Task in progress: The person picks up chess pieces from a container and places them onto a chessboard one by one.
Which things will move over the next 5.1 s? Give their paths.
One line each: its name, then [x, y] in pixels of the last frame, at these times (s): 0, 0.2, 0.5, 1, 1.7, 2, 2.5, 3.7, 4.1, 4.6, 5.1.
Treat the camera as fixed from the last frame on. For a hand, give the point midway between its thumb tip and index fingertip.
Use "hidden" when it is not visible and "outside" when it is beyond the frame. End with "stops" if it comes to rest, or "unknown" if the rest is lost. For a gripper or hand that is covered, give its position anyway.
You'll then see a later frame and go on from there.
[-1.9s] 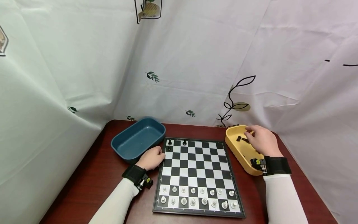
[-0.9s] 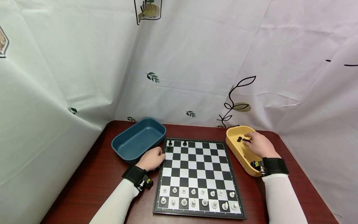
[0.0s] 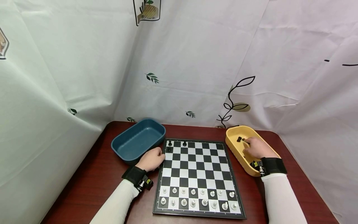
right hand: [247, 147] [248, 148] [248, 149] [248, 154] [247, 149] [249, 147] [249, 142] [241, 135] [226, 135] [209, 135] [195, 138]

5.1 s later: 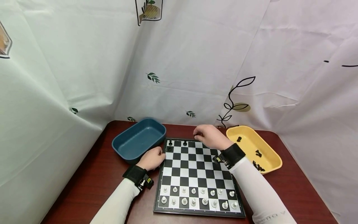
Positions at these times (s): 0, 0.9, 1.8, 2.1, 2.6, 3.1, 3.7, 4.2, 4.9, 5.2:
right hand: [195, 137] [180, 139] [178, 141] [178, 140] [185, 133] [215, 130] [248, 128] [252, 133] [248, 147] [246, 150]

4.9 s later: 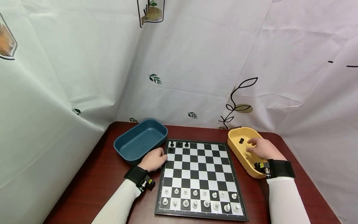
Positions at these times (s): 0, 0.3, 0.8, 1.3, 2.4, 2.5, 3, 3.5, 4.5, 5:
black chess pawn: hidden hidden hidden hidden hidden hidden [246, 155] [246, 147] hidden hidden
right hand: [250, 148] [248, 152] [247, 156] [248, 159] [248, 159] [248, 159] [248, 158] [248, 150] [238, 131] [217, 137]

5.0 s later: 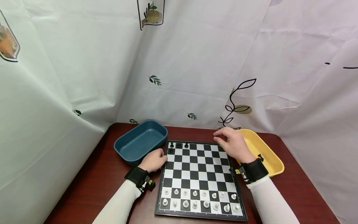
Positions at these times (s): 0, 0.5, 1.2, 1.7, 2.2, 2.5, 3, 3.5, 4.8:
black chess pawn: hidden [194, 145] [181, 148] [178, 149] stops
right hand: [216, 138] [195, 146] [181, 149] [178, 151] [177, 152] [178, 151] [189, 143] [211, 137] [249, 132]

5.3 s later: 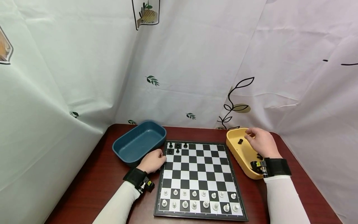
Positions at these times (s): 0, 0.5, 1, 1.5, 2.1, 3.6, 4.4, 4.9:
black chess rook: hidden hidden hidden hidden hidden [242, 149] [244, 144] [245, 137]
right hand: [248, 136] [244, 140] [241, 146] [241, 150] [242, 153] [244, 154] [244, 146] [245, 138]

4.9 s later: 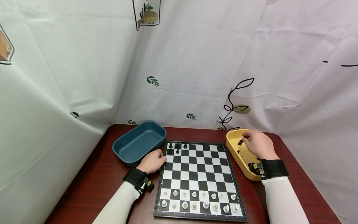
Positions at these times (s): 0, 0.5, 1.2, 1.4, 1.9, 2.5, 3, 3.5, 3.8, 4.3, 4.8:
black chess rook: [244, 138] [235, 137] [224, 144] [222, 146] stops
right hand: [245, 138] [237, 137] [225, 145] [223, 146] [224, 149] [224, 148] [227, 143] [244, 135] [248, 137] [248, 142] [244, 146]

